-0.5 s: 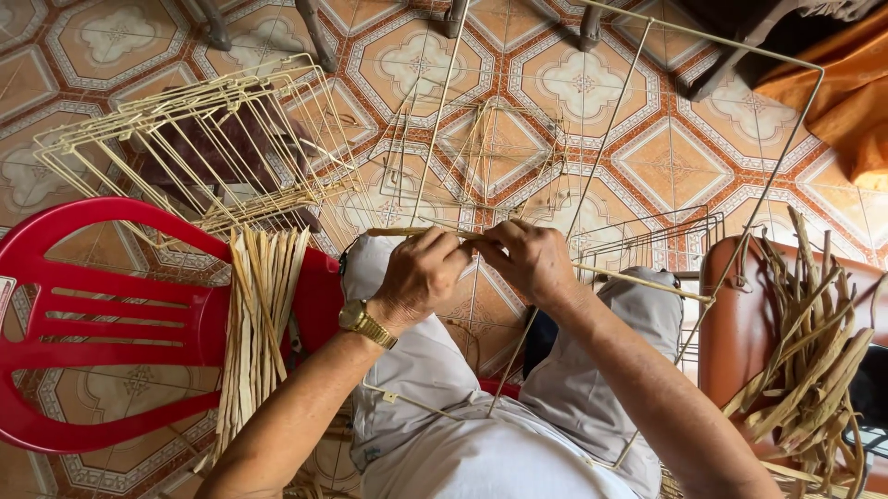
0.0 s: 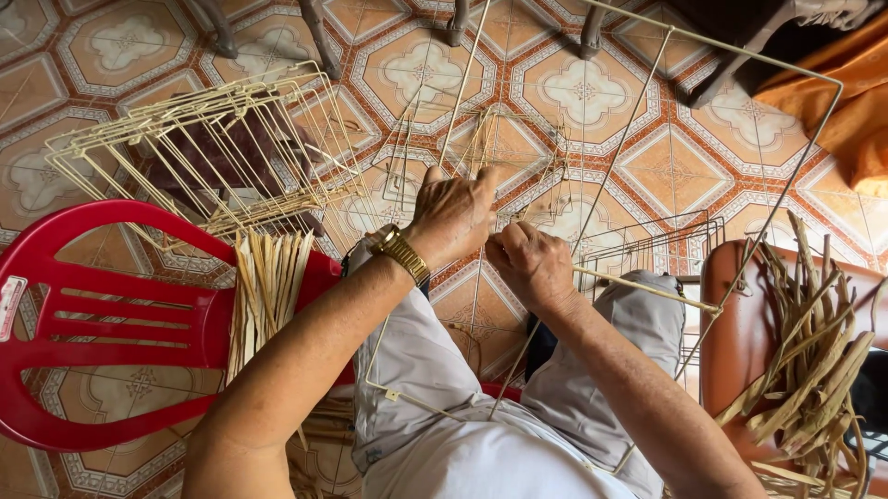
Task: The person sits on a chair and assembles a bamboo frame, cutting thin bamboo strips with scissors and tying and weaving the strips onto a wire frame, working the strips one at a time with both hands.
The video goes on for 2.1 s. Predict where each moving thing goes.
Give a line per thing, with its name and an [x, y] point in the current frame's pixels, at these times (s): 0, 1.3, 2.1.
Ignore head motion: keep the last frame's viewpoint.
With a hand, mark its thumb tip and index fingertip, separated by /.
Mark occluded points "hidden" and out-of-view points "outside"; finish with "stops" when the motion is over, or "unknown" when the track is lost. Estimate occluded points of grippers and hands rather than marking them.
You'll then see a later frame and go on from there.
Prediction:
thin tan bamboo strip: [491, 236] [464, 235] [470, 253]
left hand: [486, 208]/[484, 190] [440, 234]/[437, 223] [446, 286]/[441, 280]
right hand: [491, 240]/[513, 250] [475, 251]/[479, 242] [486, 249]/[489, 241]

